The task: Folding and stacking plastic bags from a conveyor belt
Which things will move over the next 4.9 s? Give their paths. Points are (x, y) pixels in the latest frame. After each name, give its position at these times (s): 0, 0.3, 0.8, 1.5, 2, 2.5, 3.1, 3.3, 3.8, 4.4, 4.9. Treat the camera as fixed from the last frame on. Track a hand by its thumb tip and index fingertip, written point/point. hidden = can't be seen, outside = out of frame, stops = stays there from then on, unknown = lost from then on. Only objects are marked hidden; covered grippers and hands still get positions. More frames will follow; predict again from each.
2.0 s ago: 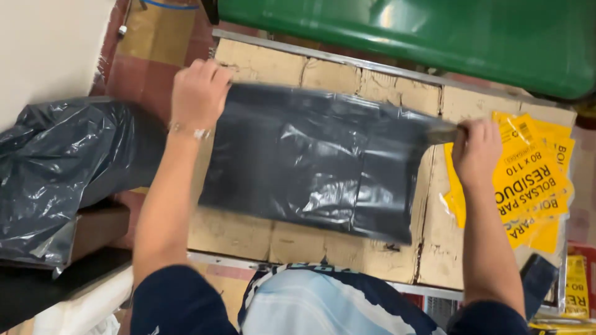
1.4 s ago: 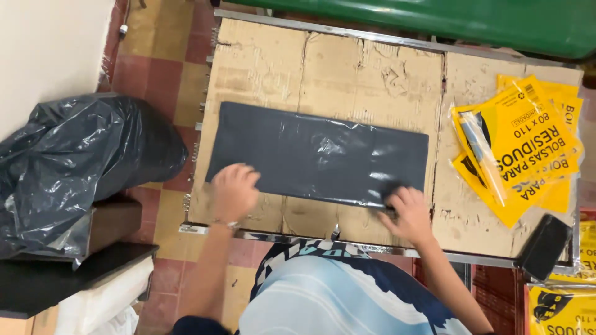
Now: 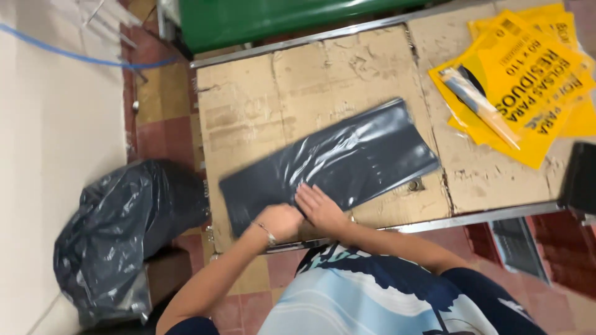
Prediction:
black plastic bag bundle: (331, 167) (350, 182) (375, 163) (425, 180) (437, 189) (442, 179) (430, 184) (432, 190) (394, 190) (397, 184) (382, 153)
yellow printed packaging sleeve: (508, 82) (508, 82) (508, 82) (508, 82) (504, 77) (498, 77) (312, 88) (294, 101) (291, 104) (286, 108) (287, 107)
left hand: (300, 223)/(293, 219) (316, 168)/(324, 181) (322, 154)/(315, 157) (475, 140)/(471, 135) (471, 109)/(472, 107) (449, 101)/(456, 99) (319, 139)/(317, 145) (332, 140)/(328, 147) (340, 136)/(331, 142) (332, 140)/(329, 137) (301, 170)/(299, 160)
right hand: (302, 219)/(295, 198) (341, 228)/(334, 225) (383, 200)/(379, 202) (458, 186)/(462, 192) (469, 204)/(469, 206) (470, 193)/(470, 194) (455, 204)/(454, 205) (458, 209)/(460, 209) (422, 203)/(424, 199) (425, 192)/(425, 189) (403, 166)/(408, 163)

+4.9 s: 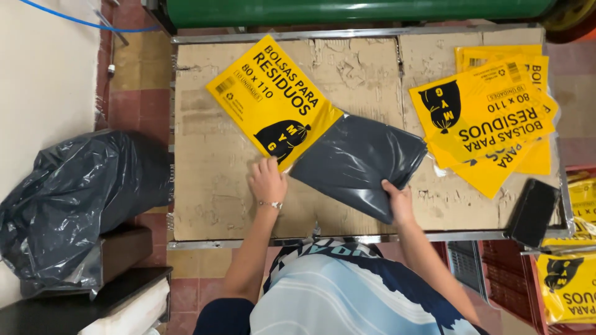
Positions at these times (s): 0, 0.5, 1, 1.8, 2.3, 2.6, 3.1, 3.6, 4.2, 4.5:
black plastic bag bundle: (359, 166) (306, 192) (311, 220) hidden hidden hidden hidden hidden hidden hidden
yellow printed packaging sleeve: (273, 102) (269, 102) (298, 148) (344, 158) (590, 310) outside (563, 279) stops
left hand: (277, 170)/(276, 160) (254, 167)/(252, 157) (266, 211)/(274, 195) (313, 219)/(319, 222) (341, 216)/(344, 218) (400, 223)/(402, 225) (425, 219)/(423, 223) (386, 212)/(392, 211) (296, 177)/(301, 177) (276, 171)/(278, 172)
right hand: (376, 182)/(381, 179) (340, 149)/(343, 149) (354, 191)/(356, 197) (339, 194)/(315, 208) (518, 278)/(504, 258) outside (586, 214)/(573, 232) (395, 177)/(396, 176) (373, 169)/(380, 155) (372, 168)/(377, 155)

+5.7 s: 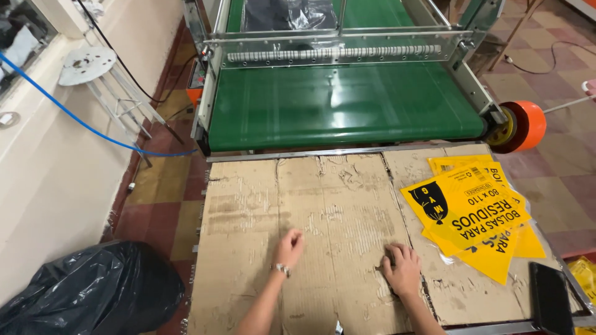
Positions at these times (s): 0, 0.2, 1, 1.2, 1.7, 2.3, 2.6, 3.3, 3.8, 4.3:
black plastic bag bundle: (289, 19) (289, 19) (289, 19) (289, 19) (333, 158) (317, 274) (319, 281) (340, 305) (341, 319) outside
left hand: (301, 237)/(302, 239) (305, 199)/(305, 200) (310, 153)/(312, 159) (304, 153)/(307, 152) (304, 227)/(310, 220) (271, 290)/(274, 283) (270, 249)/(273, 230) outside outside outside
right hand: (385, 257)/(386, 247) (386, 258)/(388, 247) (390, 260)/(392, 248) (393, 258)/(393, 248) (405, 222)/(384, 226) (414, 279)/(417, 272) (391, 267)/(396, 262) outside outside unknown

